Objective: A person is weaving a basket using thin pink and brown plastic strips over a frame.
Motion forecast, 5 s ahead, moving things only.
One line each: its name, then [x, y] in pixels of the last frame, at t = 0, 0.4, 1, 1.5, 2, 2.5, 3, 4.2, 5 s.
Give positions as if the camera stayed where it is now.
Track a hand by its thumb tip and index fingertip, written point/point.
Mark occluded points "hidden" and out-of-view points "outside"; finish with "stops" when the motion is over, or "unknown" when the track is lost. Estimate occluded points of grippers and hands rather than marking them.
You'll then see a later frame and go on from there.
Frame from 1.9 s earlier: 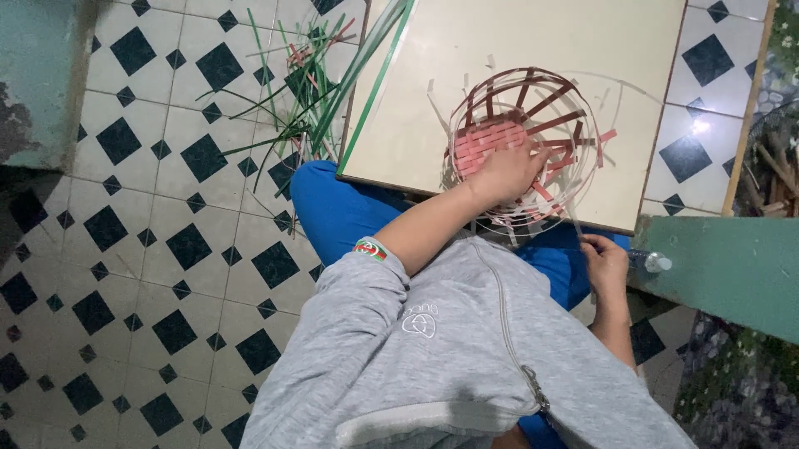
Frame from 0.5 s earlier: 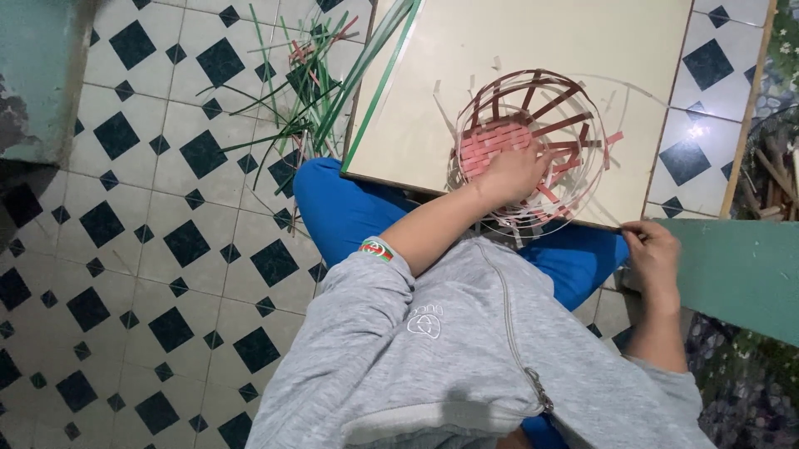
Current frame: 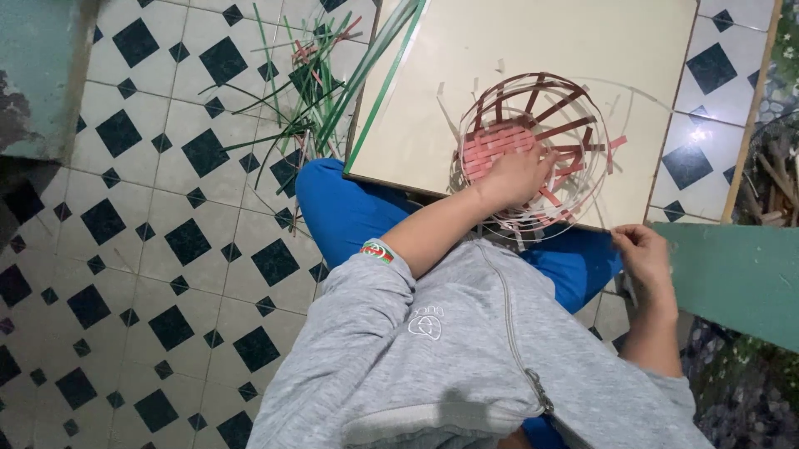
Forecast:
left hand: [528, 176]/[556, 150] [532, 176]/[555, 151] [556, 155]/[558, 159] [538, 150]/[556, 138] [546, 172]/[558, 149] [531, 179]/[555, 137] [547, 172]/[542, 114] [516, 99]/[516, 71] [515, 232]/[517, 200]
right hand: [612, 234]/[610, 235] [606, 238]/[603, 235] [603, 236]/[601, 237] [594, 239]/[590, 233] [581, 248]/[580, 235] [605, 210]/[599, 201] [597, 195]/[594, 190] [584, 177]/[581, 171] [654, 169]/[644, 165]

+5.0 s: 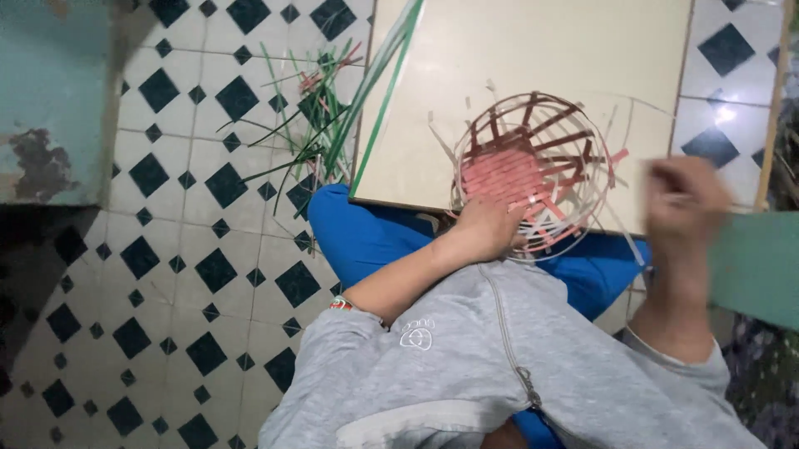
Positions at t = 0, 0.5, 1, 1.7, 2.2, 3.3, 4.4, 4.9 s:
pink and brown woven basket: [532, 175] [537, 171] [532, 152] stops
left hand: [526, 241]/[526, 209] [509, 238]/[517, 231] [488, 201]/[491, 192] [521, 175]/[530, 132] [500, 159]/[534, 117] [532, 152]/[541, 111] [531, 155]/[541, 117] [535, 151]/[523, 125]
right hand: [663, 171]/[652, 168] [528, 168]/[546, 156] [589, 125]/[590, 118] [542, 88]/[542, 101] [531, 80]/[528, 84] [536, 100]/[527, 100] [530, 104]/[522, 98] [521, 111]/[516, 106]

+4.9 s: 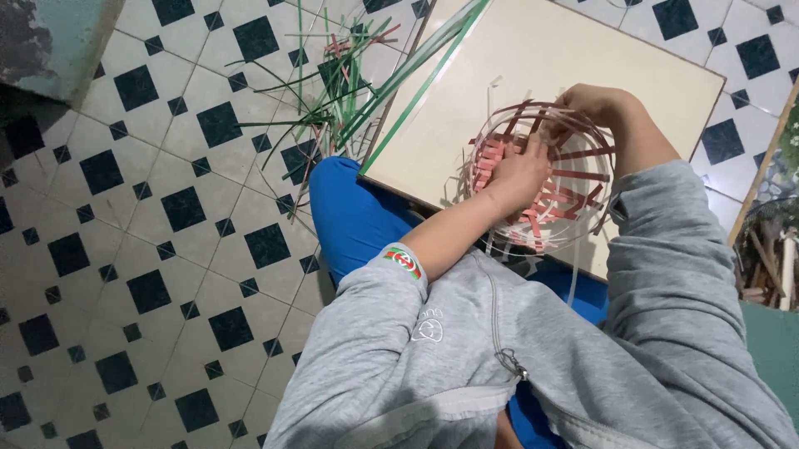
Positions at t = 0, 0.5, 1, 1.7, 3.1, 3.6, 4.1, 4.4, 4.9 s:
left hand: [545, 179]/[540, 152] [519, 182]/[532, 153] [524, 196]/[533, 152] [533, 189]/[544, 146] [533, 140]/[531, 140] [533, 142]/[530, 144] [531, 153]/[527, 153] [530, 155]/[528, 147] [513, 170]/[536, 141]
right hand: [545, 137]/[541, 131] [655, 107]/[660, 99] [577, 245]/[592, 233] [564, 229]/[562, 232] [587, 220]/[583, 221] [597, 216]/[591, 217] [590, 215]/[586, 222] [589, 210]/[588, 216] [583, 230]/[588, 217]

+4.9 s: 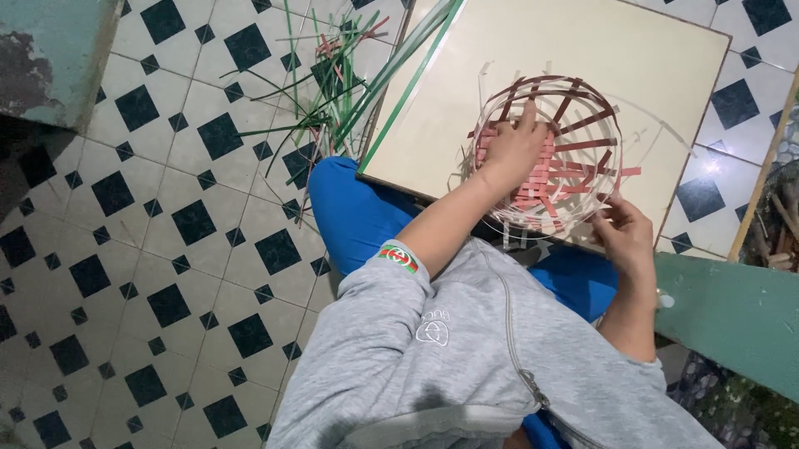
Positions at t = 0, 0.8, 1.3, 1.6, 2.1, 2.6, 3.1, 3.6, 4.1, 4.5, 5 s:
left hand: [515, 157]/[537, 125] [528, 149]/[536, 132] [516, 161]/[528, 129] [523, 158]/[523, 133] [528, 153]/[530, 129] [531, 194]/[529, 186] [536, 189]/[527, 186] [536, 187]/[526, 183] [530, 194]/[524, 194] [529, 196]/[525, 197] [482, 115]/[487, 107]
right hand: [593, 213]/[598, 199] [607, 211]/[609, 198] [604, 214]/[597, 200] [599, 216]/[604, 193] [552, 124]/[547, 126] [542, 114]/[542, 118] [541, 114]/[542, 121] [531, 122]/[529, 125] [517, 127]/[519, 126] [513, 125]/[516, 126] [511, 130]/[509, 125]

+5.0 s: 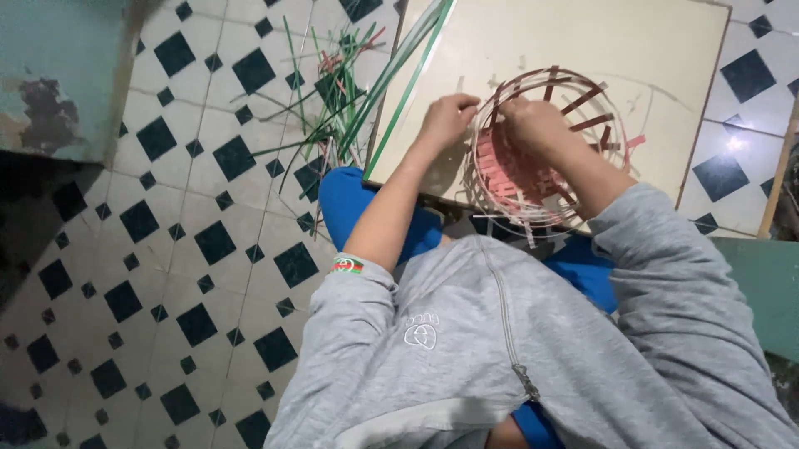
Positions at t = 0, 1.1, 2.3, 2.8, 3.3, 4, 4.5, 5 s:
left hand: [477, 110]/[481, 101] [520, 70]/[513, 80] [486, 123]/[489, 114] [488, 128]/[502, 107] [493, 117]/[498, 109] [491, 99]/[495, 105] [488, 124]/[495, 112] [490, 134]/[495, 118]
right hand: [508, 122]/[506, 117] [496, 165]/[490, 131] [491, 154]/[498, 139] [496, 153]/[499, 136] [521, 164]/[494, 130] [508, 151]/[497, 128] [498, 133]/[519, 123] [500, 163]/[503, 143]

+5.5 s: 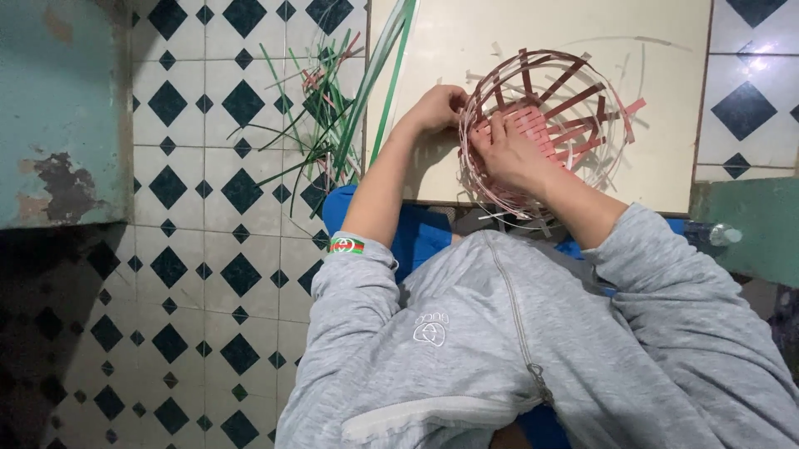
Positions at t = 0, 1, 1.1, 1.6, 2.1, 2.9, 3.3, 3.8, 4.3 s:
left hand: [467, 127]/[470, 111] [473, 110]/[481, 105] [473, 109]/[485, 105] [483, 128]/[480, 107] [473, 106]/[477, 110] [474, 109]/[479, 96] [476, 112]/[474, 103] [465, 109]/[478, 96] [466, 112]/[475, 95]
right hand: [497, 147]/[480, 127] [508, 168]/[465, 139] [510, 170]/[467, 138] [495, 177]/[481, 153] [507, 161]/[484, 155] [512, 161]/[479, 149] [493, 156]/[476, 140] [502, 155]/[479, 146] [513, 160]/[477, 145]

